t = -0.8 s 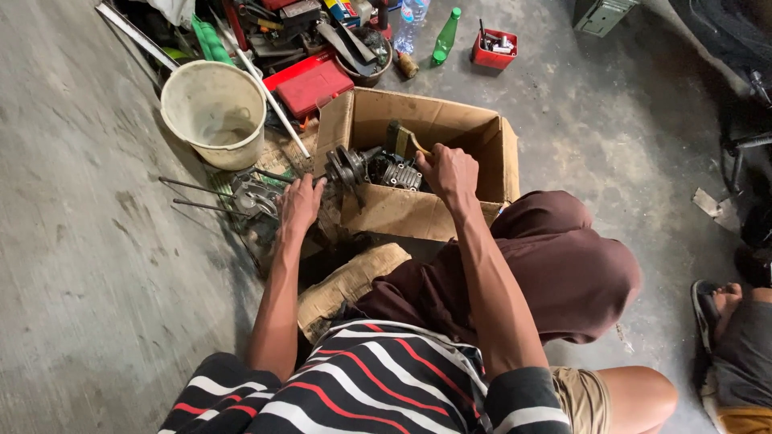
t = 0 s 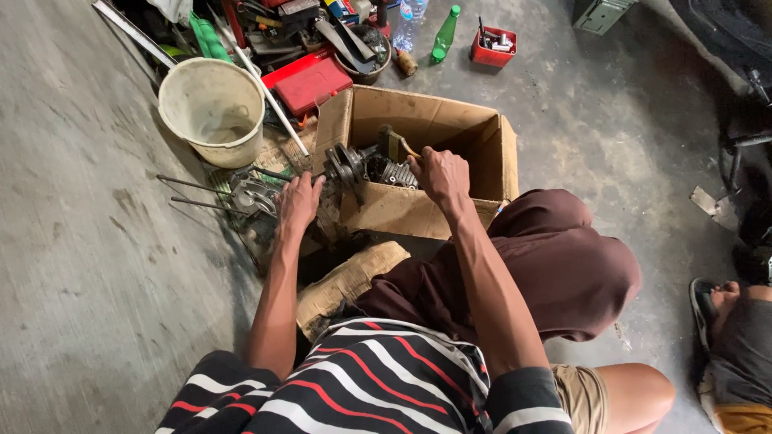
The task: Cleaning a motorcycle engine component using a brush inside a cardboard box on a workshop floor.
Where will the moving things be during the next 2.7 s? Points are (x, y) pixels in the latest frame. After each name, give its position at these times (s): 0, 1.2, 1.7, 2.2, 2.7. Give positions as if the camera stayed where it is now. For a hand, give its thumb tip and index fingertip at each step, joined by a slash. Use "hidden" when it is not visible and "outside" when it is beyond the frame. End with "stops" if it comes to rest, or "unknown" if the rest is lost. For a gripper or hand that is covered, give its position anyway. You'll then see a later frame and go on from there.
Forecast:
wooden-handled brush: (397, 145) (391, 149) (442, 140) (415, 179) (420, 191)
right hand: (406, 158)/(426, 168) (399, 167)/(418, 173) (439, 159)/(447, 171) (422, 182)/(434, 188) (425, 218)/(435, 221)

